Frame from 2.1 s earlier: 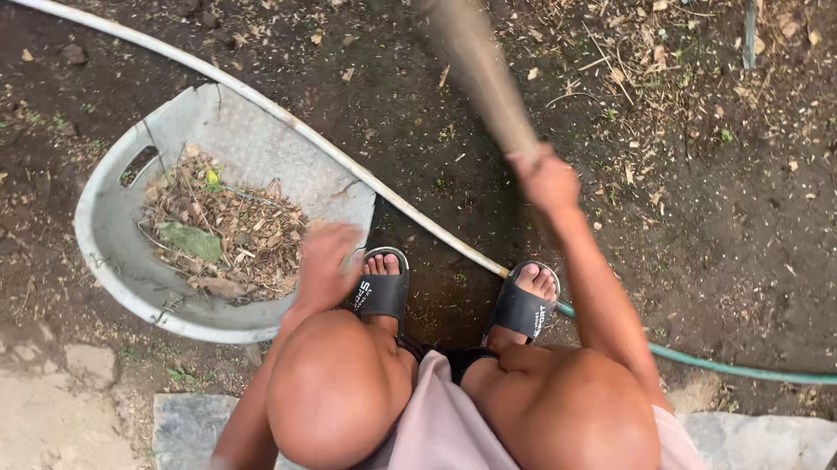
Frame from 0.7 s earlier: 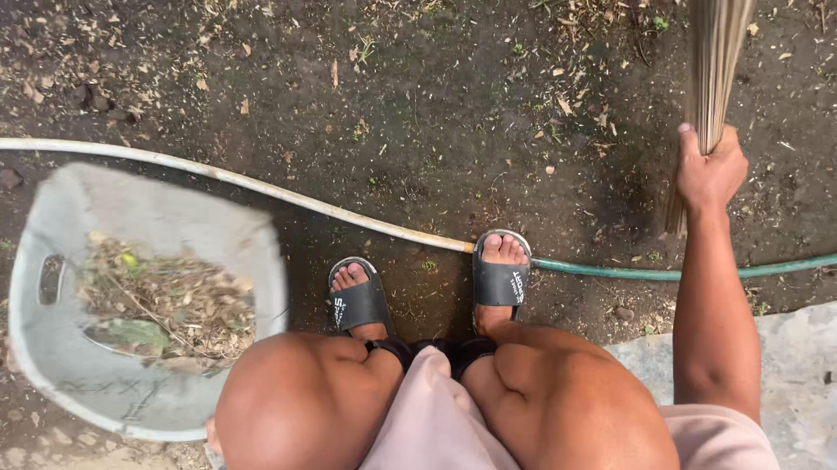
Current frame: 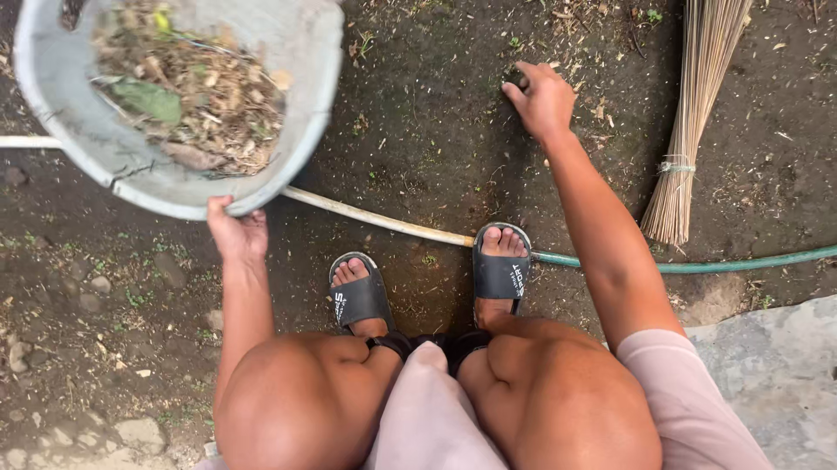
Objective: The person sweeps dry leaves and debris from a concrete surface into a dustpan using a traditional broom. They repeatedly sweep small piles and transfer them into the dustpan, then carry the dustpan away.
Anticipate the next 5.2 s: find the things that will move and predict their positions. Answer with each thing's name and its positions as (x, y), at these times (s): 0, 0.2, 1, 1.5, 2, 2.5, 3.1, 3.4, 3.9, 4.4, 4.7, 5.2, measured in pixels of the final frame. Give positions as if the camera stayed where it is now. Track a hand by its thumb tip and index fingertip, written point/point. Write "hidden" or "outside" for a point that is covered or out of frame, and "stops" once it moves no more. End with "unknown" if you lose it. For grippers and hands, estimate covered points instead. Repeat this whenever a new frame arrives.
stick broom: (704, 72) (704, 72) (704, 72) (704, 72) (704, 72) (715, 30) outside (763, 66) (638, 55) (573, 81) (542, 66) (509, 17)
gray plastic dustpan: (180, 78) (205, 75) (216, 73) (216, 73) (216, 73) (213, 68) (261, 90) (258, 99) (253, 137) (236, 163) (233, 162) (241, 157)
left hand: (225, 198)/(229, 193) (237, 187)/(242, 184) (264, 260)/(251, 243) (285, 262)/(272, 241) (262, 253)/(250, 235) (225, 187)/(215, 175) (259, 215)/(248, 202) (245, 214)/(225, 195) (221, 259)/(196, 230) (210, 282)/(172, 253) (209, 273)/(173, 245) (218, 270)/(200, 255)
right hand: (509, 89)/(520, 70) (508, 68)/(515, 62) outside/(550, 8) outside/(542, 1) outside (657, 171)/(704, 157) (661, 123)/(708, 74) (643, 200)/(703, 171) (546, 192)/(599, 155) (504, 201)/(538, 168) (489, 175)/(524, 139) (520, 117)/(532, 105)

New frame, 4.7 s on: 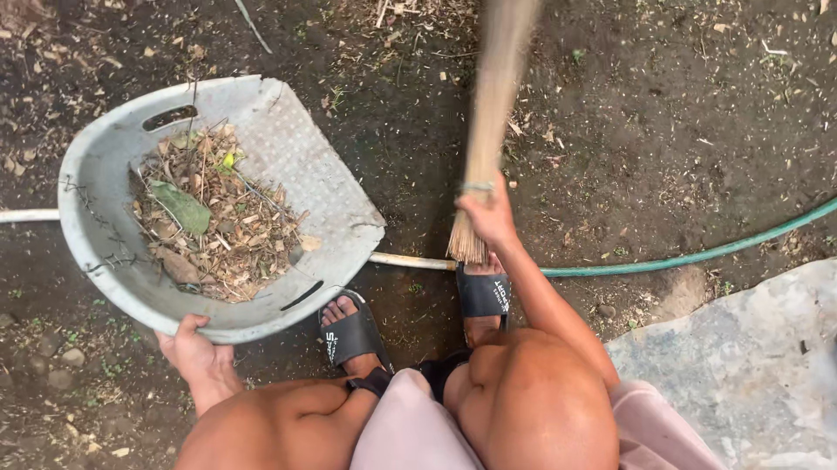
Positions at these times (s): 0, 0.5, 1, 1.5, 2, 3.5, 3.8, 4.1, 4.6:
stick broom: (493, 98) (459, 61) (459, 61) (459, 61) (459, 61) (450, 48) (470, 28) (430, 42) (369, 103)
gray plastic dustpan: (218, 209) (222, 206) (221, 208) (218, 201) (217, 207) (220, 210) (211, 209) (141, 269) (101, 327)
left hand: (199, 319)/(161, 295) (207, 316)/(187, 304) (205, 316)/(196, 313) (208, 317)/(191, 311) (209, 318)/(195, 314) (212, 319)/(210, 312) (244, 337)/(244, 321) (231, 373)/(223, 348) (194, 391)/(214, 370)
right hand: (460, 196)/(487, 161) (481, 142)/(489, 132) (583, 57)/(589, 53) (588, 66)/(603, 50) (573, 56)/(574, 59) (430, 58)/(460, 1) (456, 109)/(487, 69) (440, 140)/(439, 120) (399, 207)/(392, 195)

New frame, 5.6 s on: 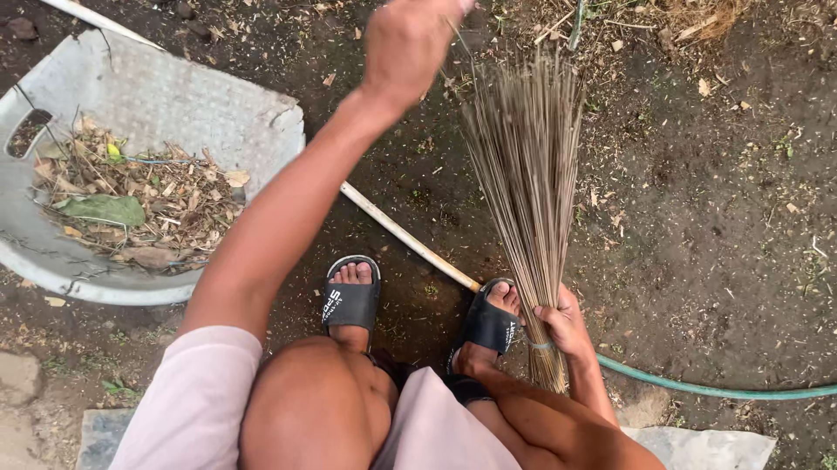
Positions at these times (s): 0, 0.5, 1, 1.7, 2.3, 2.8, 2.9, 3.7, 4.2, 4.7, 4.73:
stick broom: (532, 209) (636, 218) (582, 161) (463, 150) (253, 80) (317, 154) (368, 125) (517, 102) (529, 33) outside outside
gray plastic dustpan: (141, 176) (141, 176) (141, 176) (141, 176) (155, 241) (139, 233) (122, 227) (112, 213) (122, 240) (87, 169) (94, 164)
right hand: (539, 309)/(531, 288) (593, 291)/(591, 282) (567, 249)/(571, 240) (473, 238)/(476, 178) (254, 122)/(265, 79) (340, 196)/(358, 163) (370, 183)/(393, 156) (498, 173)/(535, 140) (514, 70)/(531, 13) (471, 88)/(457, 82) (472, 84)/(462, 80)

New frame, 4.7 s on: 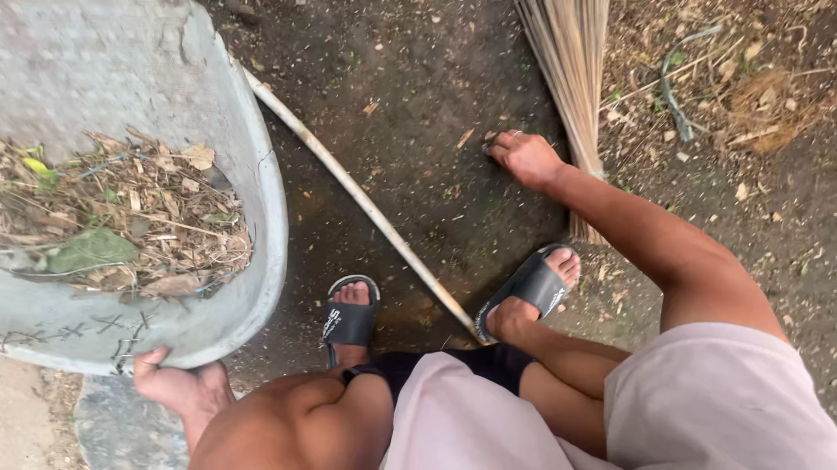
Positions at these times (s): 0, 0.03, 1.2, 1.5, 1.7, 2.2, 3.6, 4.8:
stick broom: (573, 72) (573, 72) (573, 72) (571, 55) (583, 45) outside outside outside
gray plastic dustpan: (118, 189) (127, 188) (423, 155) (385, 150) (236, 161) (107, 240) (134, 232) (168, 220)
left hand: (164, 346)/(150, 311) (168, 343)/(153, 306) (321, 260)/(314, 236) (293, 272)/(283, 246) (240, 296)/(226, 281) (187, 325)/(178, 327) (192, 315)/(190, 320) (200, 312)/(200, 315)
right hand: (507, 153)/(495, 143) (510, 149)/(501, 141) (682, 101)/(690, 96) (564, 183)/(595, 148) (568, 175)/(605, 128) (239, 33)/(243, 8) (315, 20)/outside (349, 5)/outside

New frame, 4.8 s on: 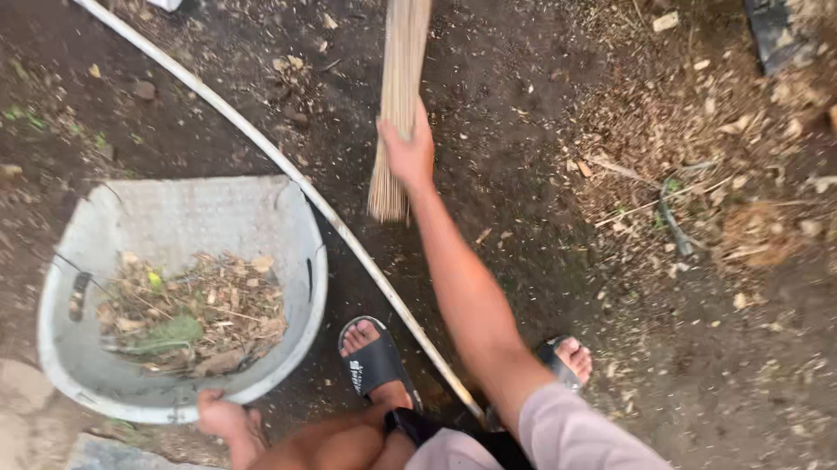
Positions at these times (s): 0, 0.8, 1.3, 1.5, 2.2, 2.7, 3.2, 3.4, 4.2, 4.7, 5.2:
stick broom: (403, 72) (484, 79) (565, 160) (469, 145) (610, 226) (599, 328) (687, 312) (670, 349) (712, 367) outside (793, 347)
gray plastic dustpan: (186, 298) (177, 280) (179, 285) (170, 273) (285, 127) (470, 67) (468, 89) (440, 87) (502, 95) (516, 85) (516, 80)
left hand: (204, 390)/(203, 393) (202, 361)/(196, 357) (201, 351)/(195, 344) (201, 343)/(195, 334) (241, 255)/(237, 235) (385, 110)/(381, 101) (391, 159)/(382, 143) (377, 165)/(365, 152) (417, 160)/(406, 128) (430, 127)/(426, 89) (437, 99)/(435, 67)
right hand: (380, 121)/(410, 94) (460, 138)/(477, 124) (490, 224)/(514, 212) (454, 252)/(481, 234) (639, 324)/(661, 307) (651, 383)/(671, 371) (705, 391)/(730, 398) (677, 433)/(697, 431) (669, 450)/(701, 448) (796, 467)/outside (752, 422)/(778, 409)

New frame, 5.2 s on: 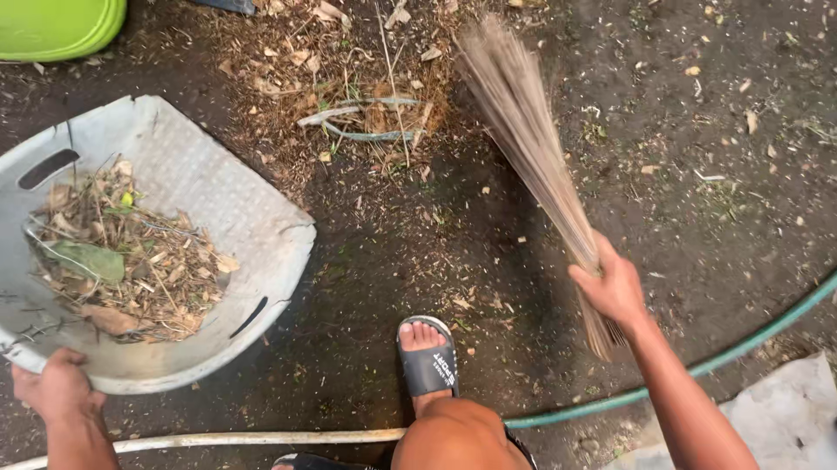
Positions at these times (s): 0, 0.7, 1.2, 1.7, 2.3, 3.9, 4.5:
stick broom: (543, 170) (545, 108) outside outside (490, 110) (378, 155) (282, 245)
gray plastic dustpan: (141, 245) (128, 214) (135, 220) (130, 230) (122, 223) (144, 207) (100, 225)
left hand: (77, 353)/(49, 339) (79, 314)/(49, 310) (65, 320)/(13, 307) (57, 318)/outside (48, 317)/outside (73, 283)/(16, 264) (21, 318)/outside
right hand: (582, 261)/(598, 222) (621, 191)/(616, 142) (542, 62)/(555, 19) (559, 20)/outside (586, 176)/(558, 106) (421, 288)/(439, 234) (362, 359)/(361, 303)

